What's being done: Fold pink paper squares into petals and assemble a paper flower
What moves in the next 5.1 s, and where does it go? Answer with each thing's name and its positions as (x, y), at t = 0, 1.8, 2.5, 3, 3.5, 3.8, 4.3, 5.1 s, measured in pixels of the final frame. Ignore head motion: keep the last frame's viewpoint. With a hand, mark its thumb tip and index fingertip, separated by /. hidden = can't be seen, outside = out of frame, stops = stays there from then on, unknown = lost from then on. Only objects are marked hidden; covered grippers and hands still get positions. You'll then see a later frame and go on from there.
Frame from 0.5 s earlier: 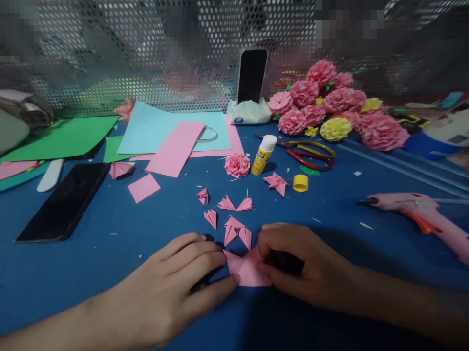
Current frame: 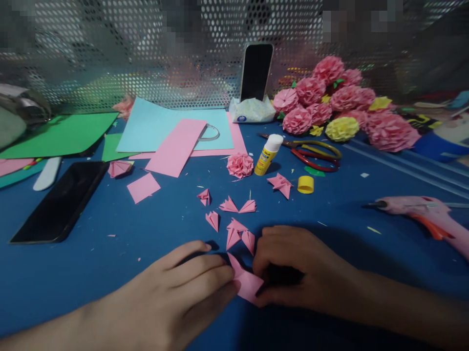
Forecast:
pink paper petal piece: (246, 282) (242, 287) (252, 291) (250, 285) (250, 280) (249, 279) (250, 281) (253, 282)
left hand: (222, 305)/(243, 288) (216, 290)/(231, 293) outside/(266, 320) (225, 301)/(245, 294) (218, 292)/(240, 292) (220, 292)/(239, 290) (218, 296)/(236, 291) (224, 304)/(242, 294)
right hand: (252, 305)/(261, 283) (265, 328)/(272, 330) (254, 289)/(251, 289) (252, 279)/(253, 288) (263, 276)/(253, 287) (272, 278)/(251, 290) (271, 285)/(250, 292) (272, 296)/(263, 301)

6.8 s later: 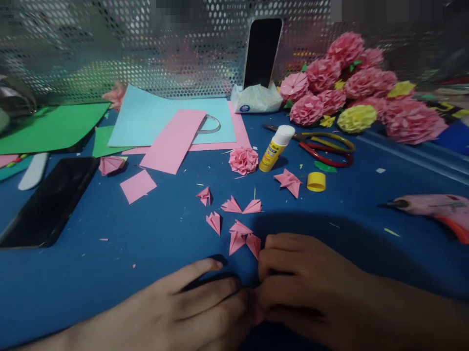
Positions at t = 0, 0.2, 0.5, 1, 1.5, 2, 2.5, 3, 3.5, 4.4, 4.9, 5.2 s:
left hand: (228, 335)/(258, 322) (227, 336)/(260, 323) (232, 333)/(259, 321) (230, 340)/(259, 323) (236, 339)/(259, 321) (231, 333)/(254, 321) (227, 343)/(253, 322) (225, 340)/(257, 329) (230, 348)/(260, 325) (233, 349)/(262, 319) outside/(264, 321) (230, 340)/(266, 330)
right hand: (264, 306)/(266, 314) (265, 299)/(265, 309) (263, 298)/(262, 302) (264, 296)/(259, 299) (257, 296)/(261, 301) (272, 333)/(283, 327) (286, 328)/(290, 322) (260, 293)/(263, 288) (260, 302)/(266, 293) (261, 290)/(264, 296) (256, 290)/(255, 286) (258, 301)/(266, 300)

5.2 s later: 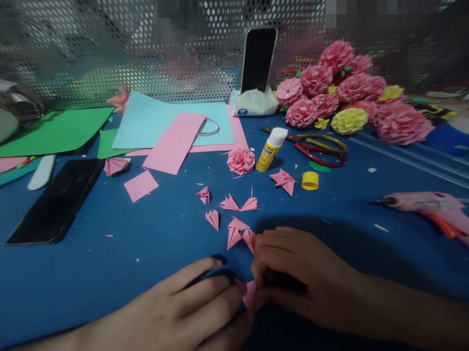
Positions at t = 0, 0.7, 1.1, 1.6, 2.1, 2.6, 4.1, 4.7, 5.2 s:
pink paper petal piece: (250, 293) (253, 296) (256, 295) (253, 301) (237, 290) (244, 304) (254, 297) (253, 291) (249, 296)
left hand: (228, 325)/(261, 317) (215, 302)/(223, 301) (230, 331)/(250, 314) (227, 324)/(252, 310) (222, 304)/(233, 299) (224, 326)/(240, 323) (225, 321)/(247, 305) (224, 321)/(245, 302) (225, 315)/(246, 299)
right hand: (255, 292)/(262, 290) (263, 301)/(264, 309) (267, 280)/(260, 294) (264, 286)/(259, 293) (265, 285)/(239, 294) (274, 273)/(252, 298) (250, 297)/(261, 287) (264, 267)/(260, 275) (249, 283)/(250, 280)

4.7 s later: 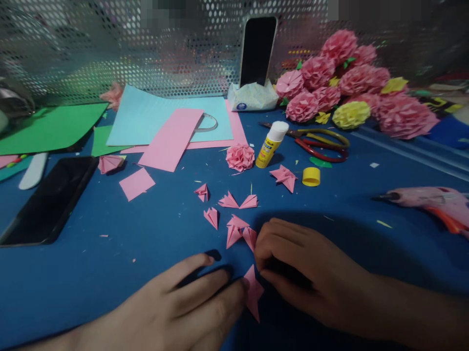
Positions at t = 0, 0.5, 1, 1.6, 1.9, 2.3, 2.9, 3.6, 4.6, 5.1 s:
left hand: (223, 323)/(245, 303) (224, 317)/(246, 299) (222, 307)/(241, 296) (222, 307)/(237, 296) (224, 305)/(237, 296) (218, 311)/(241, 294) (225, 306)/(238, 299) (214, 317)/(241, 296) (219, 314)/(244, 299) (223, 322)/(241, 303)
right hand: (265, 266)/(261, 274) (250, 283)/(250, 280) (253, 284)/(256, 294) (264, 294)/(259, 299) (262, 292)/(258, 298) (272, 300)/(253, 298) (269, 296)/(259, 297) (279, 292)/(262, 298) (261, 319)/(256, 301) (281, 317)/(253, 308)

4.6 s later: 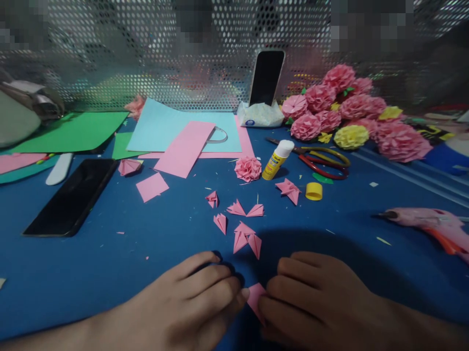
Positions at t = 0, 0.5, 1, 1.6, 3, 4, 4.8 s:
pink paper petal piece: (256, 299) (256, 291) (253, 301) (251, 302) (249, 300) (248, 298) (245, 261)
left hand: (230, 309)/(251, 300) (233, 318)/(248, 305) (226, 313)/(248, 317) (231, 305)/(254, 305) (224, 318)/(249, 313) (228, 312)/(247, 308) (236, 308)/(253, 283)
right hand: (267, 319)/(262, 304) (287, 315)/(259, 310) (277, 292)/(268, 312) (264, 285)/(260, 298) (258, 282)/(257, 294) (272, 298)/(259, 295) (287, 215)/(277, 200)

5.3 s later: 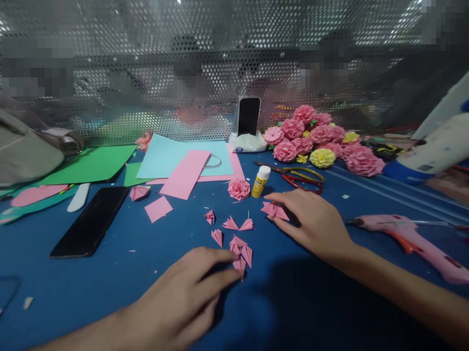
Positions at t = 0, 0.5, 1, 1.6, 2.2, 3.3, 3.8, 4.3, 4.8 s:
partly assembled pink origami flower: (274, 211) (232, 231) (225, 237) (224, 233) (222, 234) (223, 232) (223, 232) (223, 229) (226, 228)
left hand: (216, 288)/(246, 274) (243, 234)/(242, 243) (231, 247)/(235, 247) (221, 234)/(225, 216) (219, 237)/(214, 219) (222, 236)/(229, 216) (225, 242)/(227, 217) (219, 232)/(219, 215) (218, 229)/(220, 219)
right hand: (273, 213)/(266, 200) (234, 231)/(220, 228) (227, 244)/(226, 224) (236, 231)/(230, 217) (229, 240)/(233, 237) (234, 232)/(236, 234) (231, 237)/(231, 229) (235, 231)/(230, 226) (236, 229)/(234, 221)

